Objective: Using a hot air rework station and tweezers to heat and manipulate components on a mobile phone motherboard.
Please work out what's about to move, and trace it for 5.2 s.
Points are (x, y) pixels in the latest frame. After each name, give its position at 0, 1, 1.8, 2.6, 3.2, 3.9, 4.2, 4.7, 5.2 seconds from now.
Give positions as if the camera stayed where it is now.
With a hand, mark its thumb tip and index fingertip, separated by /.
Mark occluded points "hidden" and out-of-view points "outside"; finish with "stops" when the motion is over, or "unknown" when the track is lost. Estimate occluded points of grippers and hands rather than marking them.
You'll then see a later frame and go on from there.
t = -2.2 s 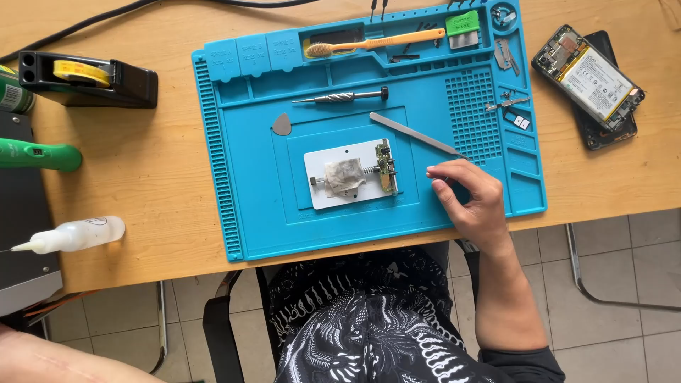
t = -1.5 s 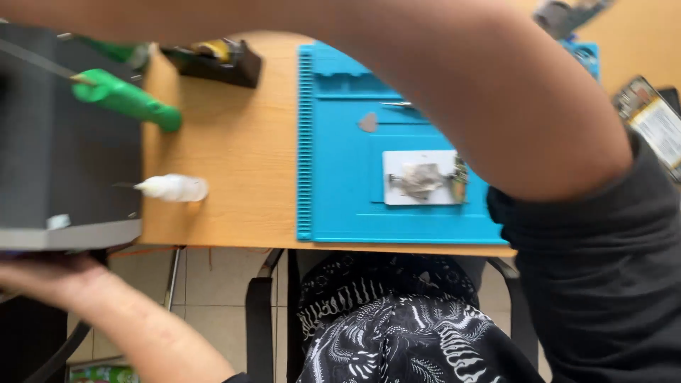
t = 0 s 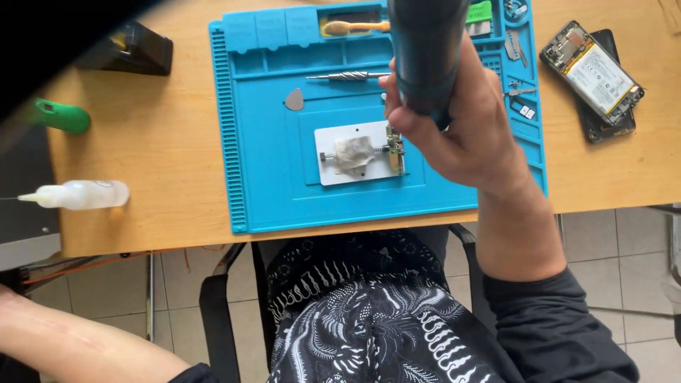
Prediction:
dark hot air gun handpiece: (426, 53) (108, 208) (213, 47) (279, 107) (287, 96) (285, 106) (290, 111) stops
long metal tweezers: (430, 120) (430, 120) (409, 110) (430, 108) (445, 39) (468, 59) (471, 70) (468, 77) (471, 78)
stained gauze pad: (353, 152) (343, 159) (334, 134) hidden hidden hidden hidden hidden hidden
left hand: (20, 261)/(8, 219) outside/(49, 207) (251, 72)/(174, 1) (311, 125)/(317, 84) (315, 119)/(281, 42) (321, 115)/(335, 100) (327, 116)/(344, 105) stops
right hand: (391, 111)/(403, 66) (351, 157)/(354, 150) (397, 122)/(397, 110) (432, 112)/(439, 103) (427, 49)/(433, 42) (451, 65)/(454, 63) (443, 79)/(447, 73) (442, 85)/(450, 77) (452, 82)/(432, 82)

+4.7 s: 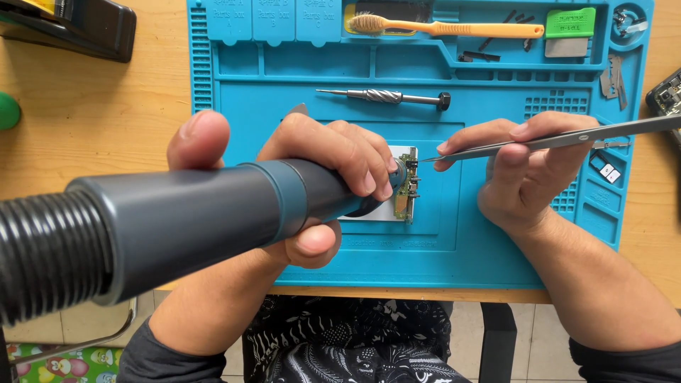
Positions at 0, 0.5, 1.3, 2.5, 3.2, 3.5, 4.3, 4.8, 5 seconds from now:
dark hot air gun handpiece: (261, 204) (260, 201) (246, 189) (240, 192) (242, 184) (242, 185) (246, 189) (237, 184) (231, 180)
long metal tweezers: (555, 140) (553, 134) (541, 166) (538, 181) (535, 180) (535, 179) (540, 174) (535, 170) (535, 170)
left hand: (327, 242)/(358, 184) (322, 237)/(358, 180) (308, 220)/(346, 165) (311, 219)/(344, 173) (311, 218)/(344, 167) (311, 220)/(344, 169) (314, 219)/(346, 169) (314, 212)/(338, 156) (307, 212)/(335, 154)
right hand: (514, 151)/(524, 134) (528, 144)/(488, 124) (476, 169)/(485, 156) (463, 184)/(485, 171) (462, 183)/(484, 170) (462, 184)/(483, 169) (468, 176)/(492, 162) (467, 171)/(488, 157) (466, 170)/(487, 158)

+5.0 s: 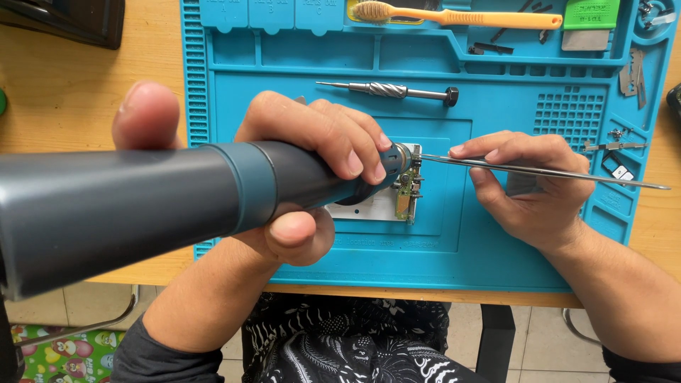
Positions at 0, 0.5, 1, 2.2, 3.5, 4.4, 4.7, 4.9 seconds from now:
dark hot air gun handpiece: (218, 191) (224, 193) (225, 192) (233, 199) (259, 213) (234, 211) (241, 208) (243, 208)
long metal tweezers: (546, 172) (545, 172) (544, 172) (552, 166) (548, 187) (551, 183) (551, 181) (559, 167)
white clamp holder with circuit board: (381, 191) (381, 191) (381, 191) (381, 191) (381, 191) (390, 175) (374, 190) (374, 190)
left hand: (300, 232)/(334, 159) (305, 232)/(340, 161) (305, 229)/(340, 163) (309, 235)/(346, 170) (317, 259)/(363, 200) (311, 250)/(351, 186) stops
right hand: (472, 170)/(495, 158) (473, 170)/(494, 158) (472, 170)/(493, 158) (483, 165)/(508, 153) (476, 188)/(496, 178) (481, 176)/(495, 171) (496, 171)/(508, 167) (524, 161)/(531, 154)

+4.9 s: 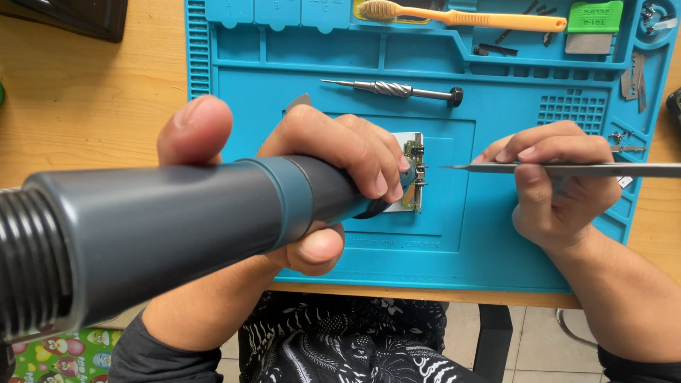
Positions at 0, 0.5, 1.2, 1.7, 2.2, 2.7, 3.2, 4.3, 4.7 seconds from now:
dark hot air gun handpiece: (257, 205) (257, 206) (262, 204) (265, 180) (311, 131) (225, 162) (252, 202) (282, 211) (275, 198)
long metal tweezers: (564, 169) (543, 175) (562, 175) (554, 165) (528, 153) (540, 162) (569, 160) (578, 172) (575, 173)
left hand: (332, 250)/(366, 183) (329, 253)/(368, 186) (329, 250)/(368, 184) (315, 212)/(178, 94) (367, 160)/outside (294, 209)/(231, 48) (335, 241)/(276, 102) (350, 244)/(311, 118) (345, 242)/(299, 104)
right hand: (528, 163)/(536, 156) (481, 172)/(483, 165) (528, 172)/(526, 161) (530, 169)/(509, 146) (494, 146)/(489, 125) (499, 159)/(501, 140) (522, 155)/(515, 138) (505, 162)/(501, 155) (502, 163)/(498, 154)

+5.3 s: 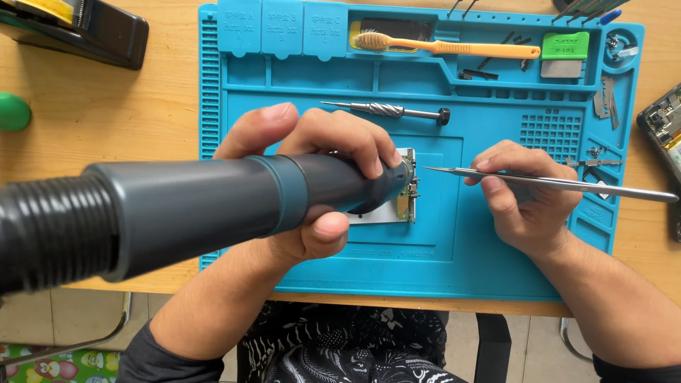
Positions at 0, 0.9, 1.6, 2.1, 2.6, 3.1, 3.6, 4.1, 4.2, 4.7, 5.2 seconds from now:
dark hot air gun handpiece: (264, 196) (274, 204) (271, 200) (276, 204) (277, 203) (288, 211) (287, 207) (271, 206) (268, 204) (276, 206) (263, 210)
long metal tweezers: (553, 183) (553, 184) (551, 183) (550, 183) (547, 189) (533, 188) (532, 188) (545, 201) stops
left hand: (331, 231)/(286, 119) (340, 234)/(303, 124) (335, 235)/(299, 126) (339, 236)/(304, 129) (340, 235)/(310, 129) (341, 244)/(302, 141) (335, 243)/(298, 142) (337, 241)/(304, 132) (339, 239)/(306, 128) (342, 238)/(313, 132) (330, 247)/(295, 138)
right hand: (487, 176)/(483, 167) (487, 176)/(483, 167) (485, 177)/(482, 168) (485, 176)/(481, 169) (480, 183)/(476, 175) (479, 187)/(473, 178) (476, 187)/(469, 178) (476, 193)/(473, 187) stops

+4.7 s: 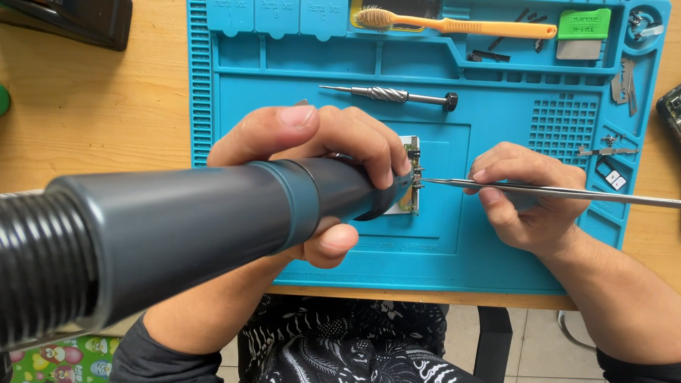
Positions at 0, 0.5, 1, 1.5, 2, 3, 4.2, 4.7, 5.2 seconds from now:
dark hot air gun handpiece: (266, 207) (249, 214) (262, 218) (246, 203) (262, 207) (268, 213) (282, 218) stops
left hand: (341, 240)/(306, 121) (327, 252)/(283, 130) (338, 251)/(298, 133) (330, 244)/(284, 119) (339, 239)/(299, 118) (343, 246)/(308, 127) (350, 251)/(327, 133) stops

